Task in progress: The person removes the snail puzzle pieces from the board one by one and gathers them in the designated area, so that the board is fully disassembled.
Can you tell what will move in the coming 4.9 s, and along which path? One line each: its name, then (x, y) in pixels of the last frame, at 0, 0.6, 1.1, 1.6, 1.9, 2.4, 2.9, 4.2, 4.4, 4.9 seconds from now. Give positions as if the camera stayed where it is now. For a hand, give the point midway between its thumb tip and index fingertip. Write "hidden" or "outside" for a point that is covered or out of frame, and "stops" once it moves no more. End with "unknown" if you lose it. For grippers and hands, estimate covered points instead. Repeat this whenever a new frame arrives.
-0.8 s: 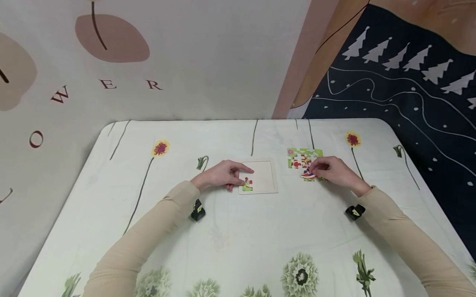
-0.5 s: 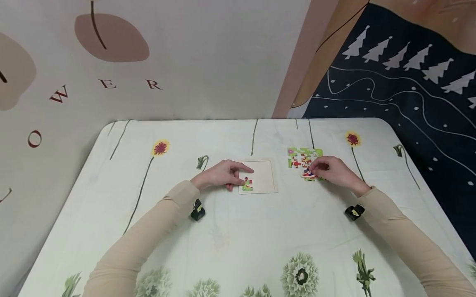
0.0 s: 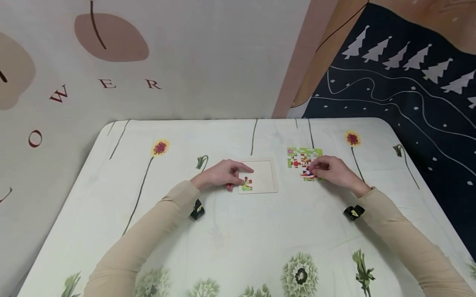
green corner puzzle piece: (247, 185) (247, 185) (247, 185) (247, 185) (247, 185) (247, 185) (247, 184) (266, 180) (271, 178) (283, 175)
left hand: (242, 179) (237, 171) (235, 167) stops
right hand: (304, 171) (287, 173) (271, 174) (255, 178) (246, 180) (242, 180) (243, 179) (262, 173) (267, 171) (278, 168)

